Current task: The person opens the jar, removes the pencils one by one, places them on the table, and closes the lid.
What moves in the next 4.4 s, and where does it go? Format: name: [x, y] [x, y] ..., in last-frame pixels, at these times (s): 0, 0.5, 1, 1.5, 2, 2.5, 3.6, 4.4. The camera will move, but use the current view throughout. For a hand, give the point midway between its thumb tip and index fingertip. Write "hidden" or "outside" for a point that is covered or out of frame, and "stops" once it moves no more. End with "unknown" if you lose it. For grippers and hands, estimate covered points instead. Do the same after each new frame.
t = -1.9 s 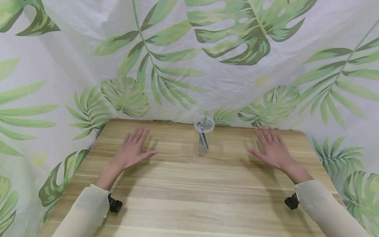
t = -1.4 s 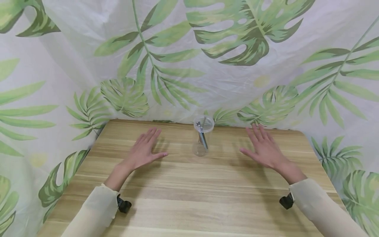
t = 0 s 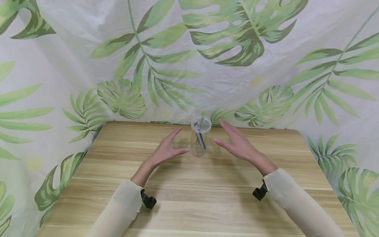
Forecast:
left hand: [178, 138] [183, 138] [187, 137] [188, 136] stops
right hand: [210, 129] [204, 125] [201, 123] [198, 123] stops

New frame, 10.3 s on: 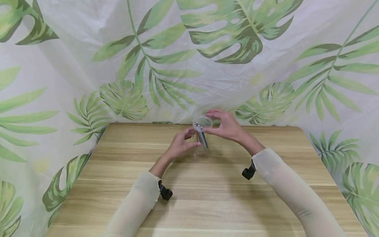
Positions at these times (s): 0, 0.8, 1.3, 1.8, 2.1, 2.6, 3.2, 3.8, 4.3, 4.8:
clear round plastic lid: [203, 123] [203, 123] [203, 123] [203, 122] [203, 123] [203, 123] [202, 120] [208, 121] [223, 127] [224, 143]
right hand: [197, 123] [195, 123] [197, 123] [198, 122] [197, 124] [196, 124] [197, 121] [203, 121] [216, 128] [219, 143]

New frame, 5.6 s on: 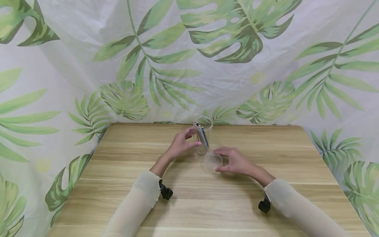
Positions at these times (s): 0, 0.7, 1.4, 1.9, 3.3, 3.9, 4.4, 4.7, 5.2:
right hand: [207, 160] [205, 165] [206, 162] [211, 149] [199, 118] [194, 120] [192, 122] stops

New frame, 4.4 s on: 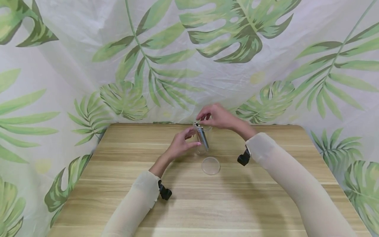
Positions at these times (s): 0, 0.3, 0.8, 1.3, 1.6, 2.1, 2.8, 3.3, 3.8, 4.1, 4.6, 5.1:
teal pencil: hidden hidden hidden [202, 134] [201, 133] [202, 132] [203, 127] [206, 119] [212, 113] [215, 109] [222, 102] [232, 103]
right hand: [192, 122] [191, 123] [190, 123] [191, 121] [191, 119] [192, 118] [196, 113] [200, 105] [209, 97] [214, 92] [225, 83] [235, 80]

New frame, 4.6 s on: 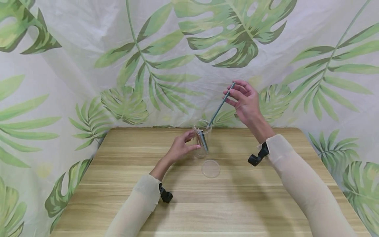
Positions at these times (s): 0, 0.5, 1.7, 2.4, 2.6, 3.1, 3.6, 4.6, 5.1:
teal pencil: [221, 105] [230, 105] [236, 141] [233, 157] [231, 160] [230, 163] [228, 166] stops
right hand: [223, 86] [232, 83] [229, 120] [224, 135] [223, 139] [220, 145] [218, 147] [216, 150] [216, 151]

